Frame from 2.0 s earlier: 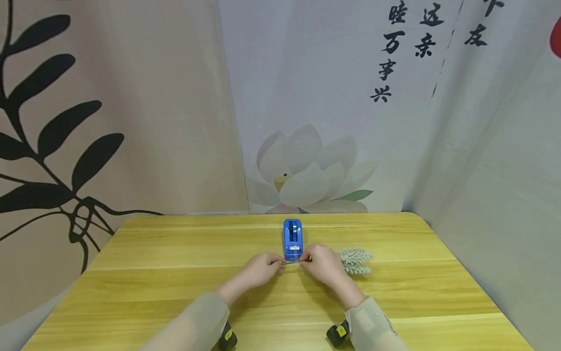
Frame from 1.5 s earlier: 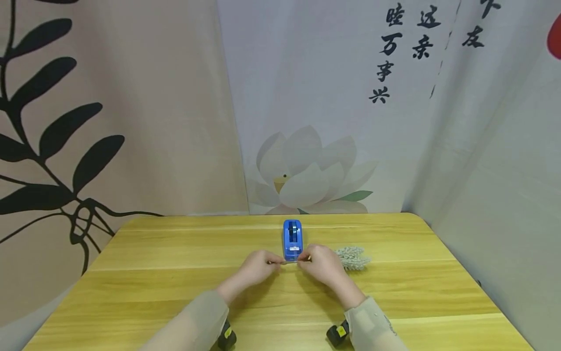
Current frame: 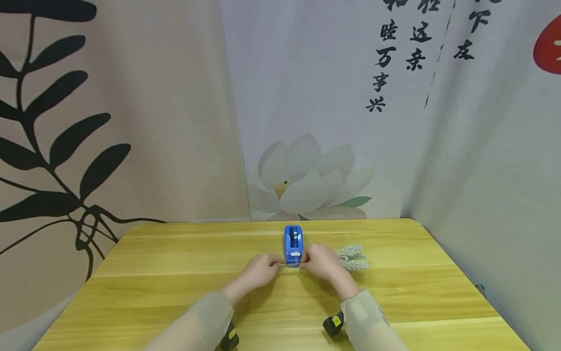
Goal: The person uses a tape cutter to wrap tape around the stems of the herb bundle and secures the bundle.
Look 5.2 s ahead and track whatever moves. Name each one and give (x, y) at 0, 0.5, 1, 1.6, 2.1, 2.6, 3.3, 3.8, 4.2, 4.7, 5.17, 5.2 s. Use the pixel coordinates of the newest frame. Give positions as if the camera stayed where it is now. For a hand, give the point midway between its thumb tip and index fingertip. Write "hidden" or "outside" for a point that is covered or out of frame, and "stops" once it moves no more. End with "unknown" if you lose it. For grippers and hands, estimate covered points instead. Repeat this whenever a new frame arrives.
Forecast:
left hand: (278, 264) (276, 265) (276, 262) (276, 263) (278, 264) (278, 249) (281, 232) stops

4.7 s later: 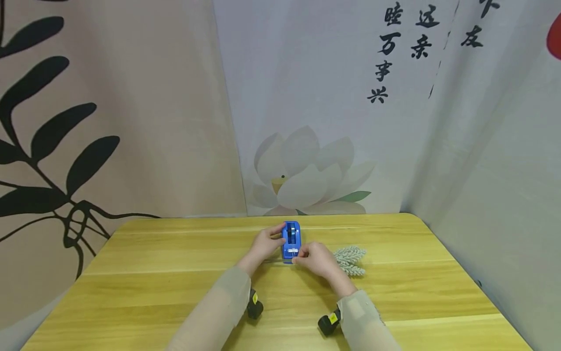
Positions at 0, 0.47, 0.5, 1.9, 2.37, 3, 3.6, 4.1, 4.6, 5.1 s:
left hand: (280, 230) (280, 230) (280, 230) (272, 260) stops

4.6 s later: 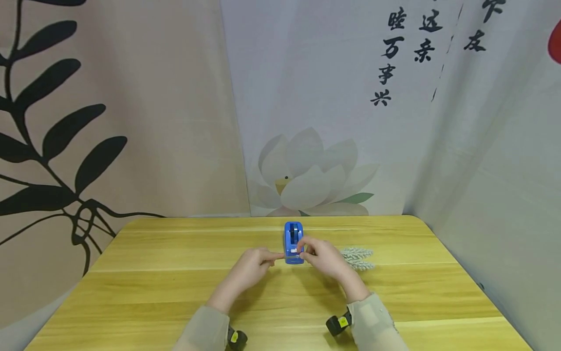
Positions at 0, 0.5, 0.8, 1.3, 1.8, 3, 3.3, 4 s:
dried herb bundle with pale green heads: (318, 257) (318, 258) (319, 258) (319, 253) (321, 261) (310, 275) stops
left hand: (273, 258) (274, 259) (274, 259) (274, 255) (274, 265) (255, 277) (255, 280) (256, 282)
right hand: (294, 253) (294, 256) (294, 256) (299, 253) (312, 263) (307, 275) stops

